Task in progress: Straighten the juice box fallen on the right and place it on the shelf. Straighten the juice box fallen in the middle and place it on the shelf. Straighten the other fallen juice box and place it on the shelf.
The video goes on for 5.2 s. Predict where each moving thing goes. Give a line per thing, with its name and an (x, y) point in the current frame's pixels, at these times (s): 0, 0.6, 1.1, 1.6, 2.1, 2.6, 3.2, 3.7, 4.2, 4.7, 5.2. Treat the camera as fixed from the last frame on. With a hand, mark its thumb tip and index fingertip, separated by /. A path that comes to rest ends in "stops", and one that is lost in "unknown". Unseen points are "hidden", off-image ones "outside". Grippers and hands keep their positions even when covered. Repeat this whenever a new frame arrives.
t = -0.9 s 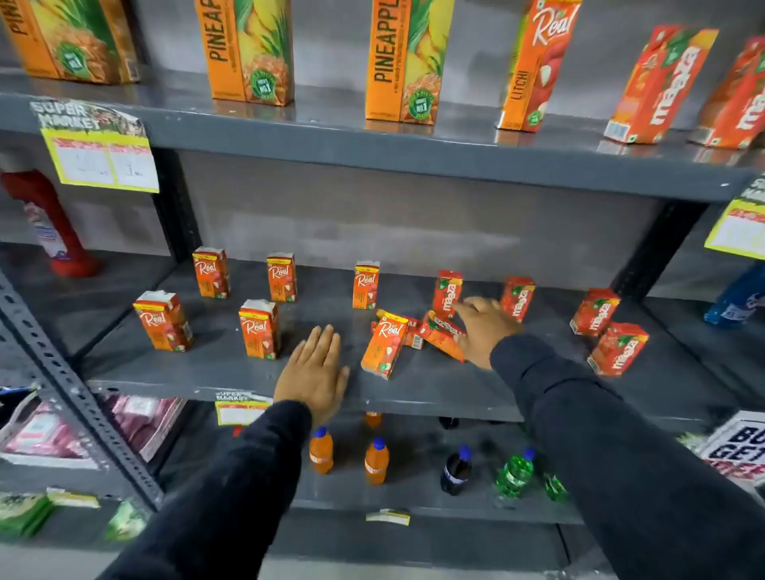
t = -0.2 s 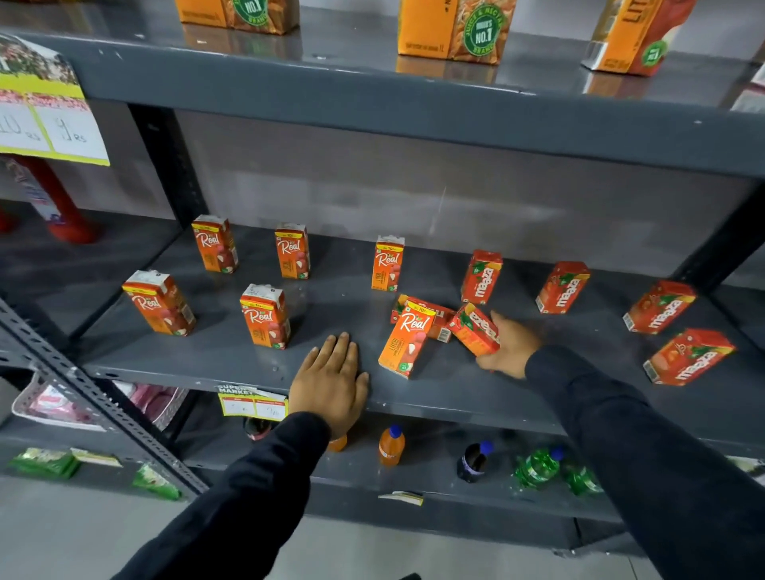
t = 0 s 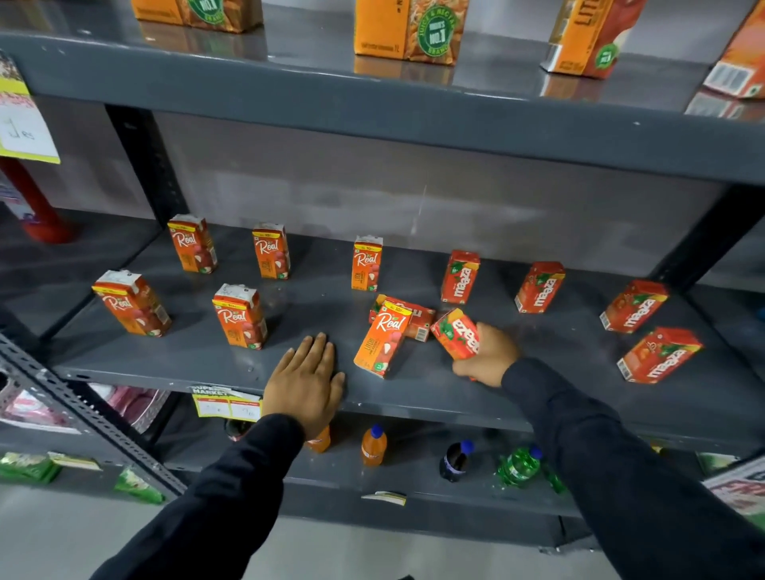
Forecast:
small red Maaza juice box: (458, 335) (490, 348) (563, 349) stops
small orange Real juice box: (382, 338) (382, 338) (382, 338) (382, 338) (382, 338) (383, 338) (393, 326) (357, 330) stops
small red Maaza juice box: (411, 318) (411, 318) (411, 318) (411, 318) (411, 318) (411, 318) (411, 318) (411, 318) (411, 318) (403, 315) (429, 318)
right hand: (455, 370)/(464, 356) (477, 392)/(486, 349) (544, 382)/(560, 349) (540, 378)/(551, 360) (505, 399)/(516, 390) (383, 354)/(380, 352) (393, 350)/(400, 326) (363, 349)/(365, 325) (377, 354)/(383, 326) (406, 335)/(417, 306) (423, 326)/(423, 333)

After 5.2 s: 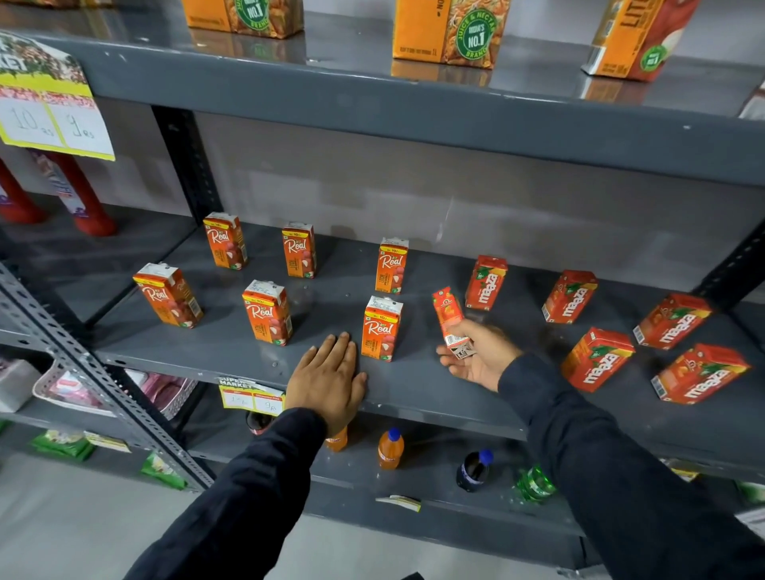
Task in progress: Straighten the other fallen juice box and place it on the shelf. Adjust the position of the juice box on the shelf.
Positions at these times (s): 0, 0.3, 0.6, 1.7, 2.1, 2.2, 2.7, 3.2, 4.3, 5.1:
small red Maaza juice box: (453, 323) (473, 329) (495, 326) (495, 341) (494, 341) (495, 342) (496, 342) (496, 342) (496, 342) (487, 341)
right hand: (447, 331)/(446, 338) (470, 345)/(466, 342) (481, 357)/(485, 337) (482, 367)/(491, 352) (483, 369)/(489, 352) (484, 370)/(503, 347) (399, 361)/(409, 324) (383, 353)/(389, 334) (455, 382)/(496, 367) (463, 366)/(518, 340)

